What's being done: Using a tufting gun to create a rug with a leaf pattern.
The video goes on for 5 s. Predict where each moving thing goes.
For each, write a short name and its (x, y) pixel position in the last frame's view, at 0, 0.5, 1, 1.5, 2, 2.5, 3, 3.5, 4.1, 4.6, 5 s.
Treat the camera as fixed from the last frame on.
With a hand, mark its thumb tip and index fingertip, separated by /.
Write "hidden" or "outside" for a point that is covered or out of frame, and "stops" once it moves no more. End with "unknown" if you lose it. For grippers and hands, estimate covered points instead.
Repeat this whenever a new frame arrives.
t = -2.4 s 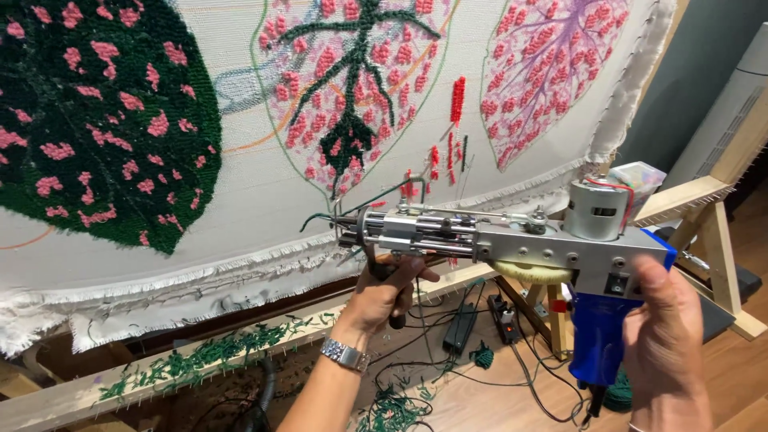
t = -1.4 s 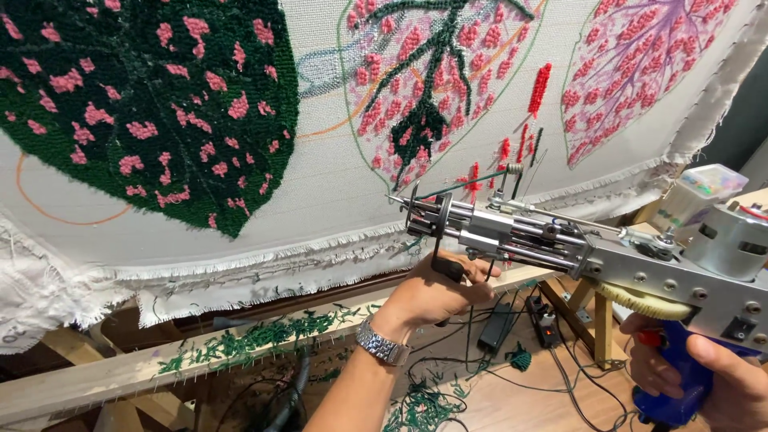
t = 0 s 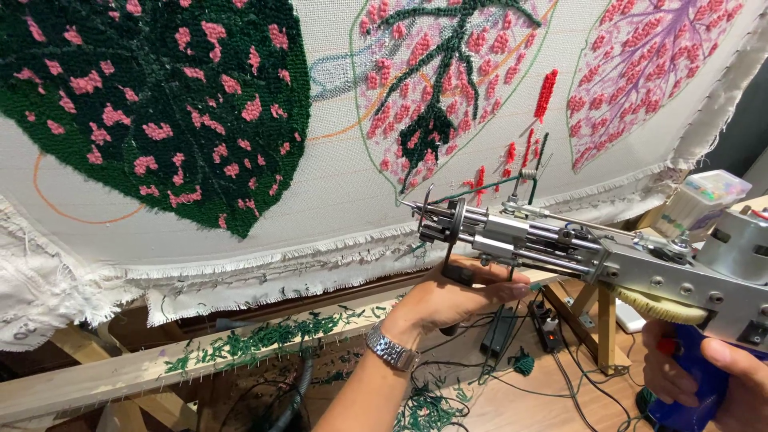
silver and blue tufting gun: (642, 270) (639, 263) (634, 228) (620, 228) (595, 220) (564, 211) (563, 209) (613, 222) (669, 250) (676, 250) (679, 242)
left hand: (521, 297)/(524, 287) (511, 272)/(517, 269) (499, 246)/(485, 253) (488, 244)/(479, 243) (461, 224)/(457, 239) (445, 209)/(450, 218) (443, 199)/(449, 201) (465, 212)/(469, 212) (522, 245)/(531, 228) (531, 236)/(533, 241) (528, 241)/(535, 243)
right hand: (712, 343)/(647, 340) (706, 333)/(644, 324) (674, 303)/(638, 296) (646, 290)/(627, 289) (608, 281)/(609, 282) (563, 270)/(566, 272) (562, 262)/(564, 264) (622, 284)/(612, 275) (695, 327)/(668, 312) (704, 333)/(675, 315) (713, 320)/(666, 299)

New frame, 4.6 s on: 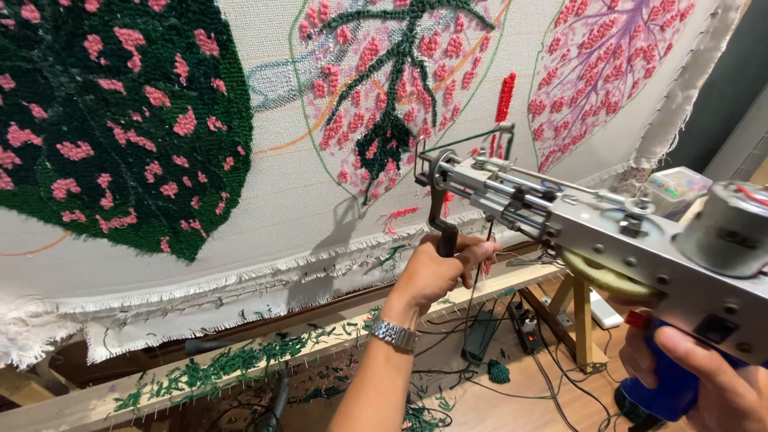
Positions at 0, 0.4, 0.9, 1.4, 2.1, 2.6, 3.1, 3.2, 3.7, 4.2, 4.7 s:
silver and blue tufting gun: (630, 252) (631, 244) (600, 230) (590, 228) (549, 216) (517, 210) (524, 200) (528, 201) (619, 224) (642, 228) (574, 220)
left hand: (490, 247)/(494, 250) (487, 252)/(494, 253) (469, 251)/(473, 254) (458, 259)/(455, 265) (444, 224)/(439, 228) (412, 207)/(417, 210) (411, 195)/(416, 203) (414, 196)/(419, 204) (486, 231)/(496, 224) (494, 238)/(504, 235) (452, 257)/(462, 256)
right hand: (663, 335)/(636, 316) (669, 322)/(626, 302) (623, 304)/(611, 302) (612, 295)/(607, 298) (559, 282)/(557, 279) (521, 266)/(525, 268) (528, 257)/(529, 256) (537, 259)/(537, 259) (657, 301)/(623, 285) (681, 304)/(639, 282) (617, 283)/(613, 285)

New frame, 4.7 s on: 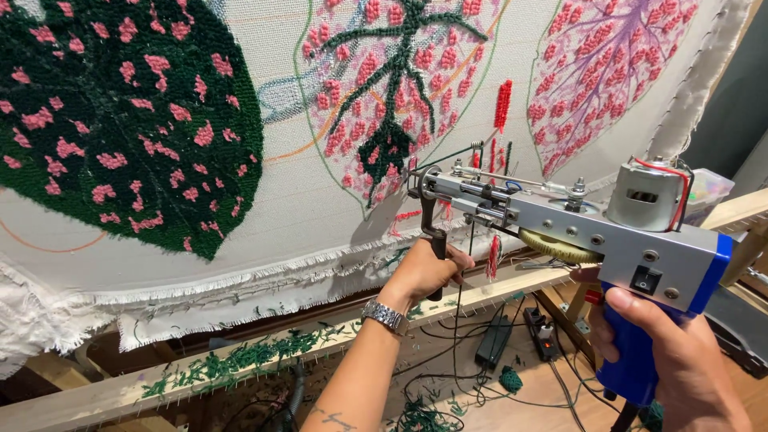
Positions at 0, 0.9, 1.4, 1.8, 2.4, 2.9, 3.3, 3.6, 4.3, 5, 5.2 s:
silver and blue tufting gun: (576, 230) (552, 211) (535, 198) (534, 193) (574, 203) (632, 225) (667, 240) (681, 234) (627, 237) (642, 214) (643, 211)
left hand: (458, 266)/(468, 265) (460, 234)/(453, 241) (430, 214)/(426, 224) (425, 207)/(421, 219) (460, 214)/(457, 202) (510, 231)/(508, 205) (526, 241)/(541, 239) (535, 243)/(554, 235) (497, 259)/(504, 260) (405, 162)/(399, 158) (400, 161)/(396, 158)
right hand: (614, 293)/(614, 295) (575, 263)/(569, 264) (553, 245)/(550, 243) (552, 239)/(548, 237) (608, 256)/(600, 255) (679, 293)/(656, 276) (725, 320)/(666, 298) (753, 317)/(664, 287) (690, 305)/(659, 274) (702, 289)/(653, 277) (700, 286)/(649, 274)

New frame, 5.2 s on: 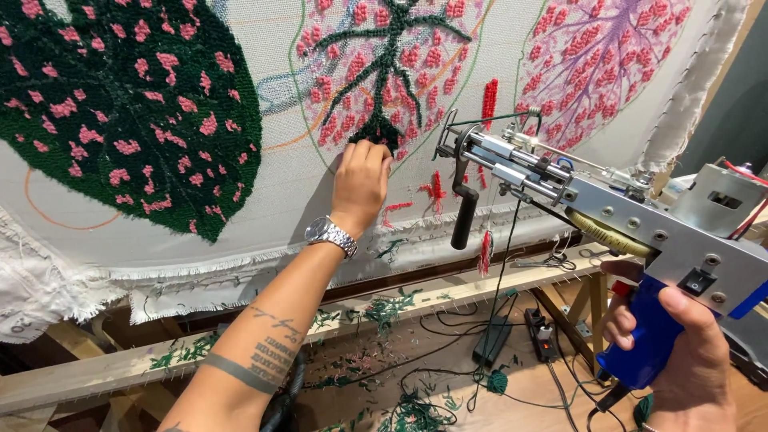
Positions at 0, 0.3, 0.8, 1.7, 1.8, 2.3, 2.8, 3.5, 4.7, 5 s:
silver and blue tufting gun: (622, 216) (623, 214) (609, 221) (579, 249) (578, 249) (585, 249) (572, 245) (318, 42) (494, 200) (548, 229)
left hand: (390, 160)/(386, 158) (370, 151)/(371, 151) (386, 182)/(380, 173) (471, 237)/(479, 248) (471, 244)/(478, 249) (466, 258)/(470, 261) (434, 254)/(454, 261) (215, 152)/(251, 156) (366, 224)/(386, 225) (421, 236)/(434, 239)
right hand: (672, 292)/(627, 279) (673, 292)/(644, 277) (662, 295)/(635, 270) (641, 318)/(616, 282) (639, 315)/(620, 282) (652, 322)/(628, 283) (685, 336)/(573, 289) (526, 355)/(540, 354) (605, 270)/(551, 256) (593, 285)/(567, 294)

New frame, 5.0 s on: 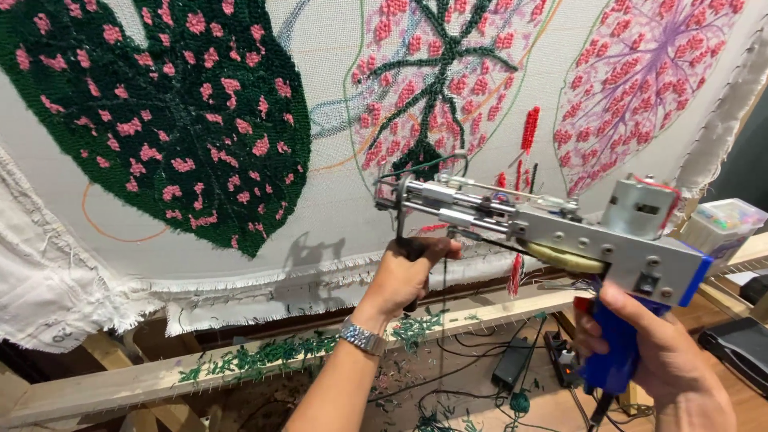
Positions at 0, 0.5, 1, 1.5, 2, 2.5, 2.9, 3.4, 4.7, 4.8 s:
silver and blue tufting gun: (570, 240) (587, 241) (571, 237) (540, 229) (497, 239) (502, 236) (506, 235) (486, 247) (510, 223) (514, 224)
left hand: (446, 244)/(457, 248) (464, 241)/(471, 253) (457, 244)/(464, 256) (436, 229)/(440, 241) (403, 224)/(392, 241) (405, 225)/(399, 242) (408, 222)/(398, 244) (407, 224)/(395, 246) (412, 207)/(400, 231) (415, 206)/(402, 232)
right hand: (613, 296)/(586, 305) (609, 293)/(605, 298) (593, 290)/(592, 295) (546, 278)/(554, 278) (487, 290)/(494, 282) (502, 295)/(496, 288) (507, 293)/(502, 289) (508, 312)/(518, 280) (507, 277)/(505, 263) (512, 279)/(509, 269)

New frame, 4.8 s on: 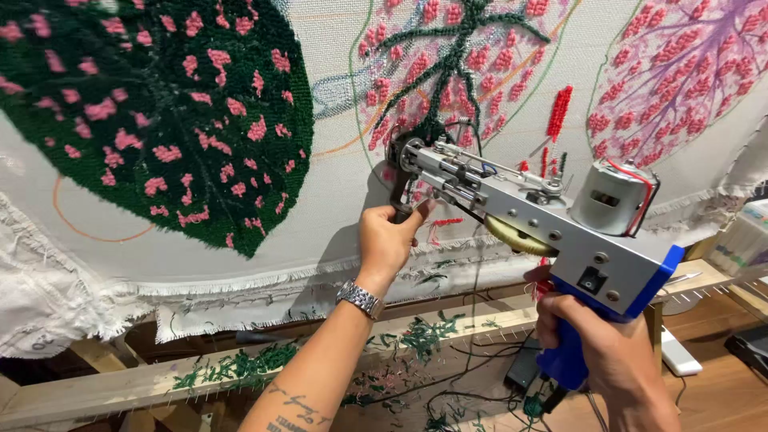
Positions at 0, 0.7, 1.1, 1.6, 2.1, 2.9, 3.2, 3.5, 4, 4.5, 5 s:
silver and blue tufting gun: (552, 230) (641, 249) (627, 249) (595, 240) (560, 233) (543, 235) (544, 240) (515, 250) (490, 266) (499, 255) (503, 250)
left hand: (433, 205)/(416, 234) (498, 249)/(513, 252) (486, 280)/(494, 278) (477, 270)/(483, 273) (465, 237)/(465, 238) (446, 219)/(439, 231) (449, 219)/(444, 231) (408, 224)/(386, 247) (373, 217)/(361, 217) (368, 209)/(361, 209) (367, 201)/(359, 209)
right hand: (550, 297)/(544, 284) (670, 345)/(647, 325) (658, 341)/(648, 328) (628, 329)/(617, 314) (585, 318)/(582, 304) (549, 308)/(541, 294) (557, 315)/(551, 291) (517, 331)/(523, 309) (482, 353)/(497, 339) (486, 337)/(487, 320) (495, 336)/(492, 320)

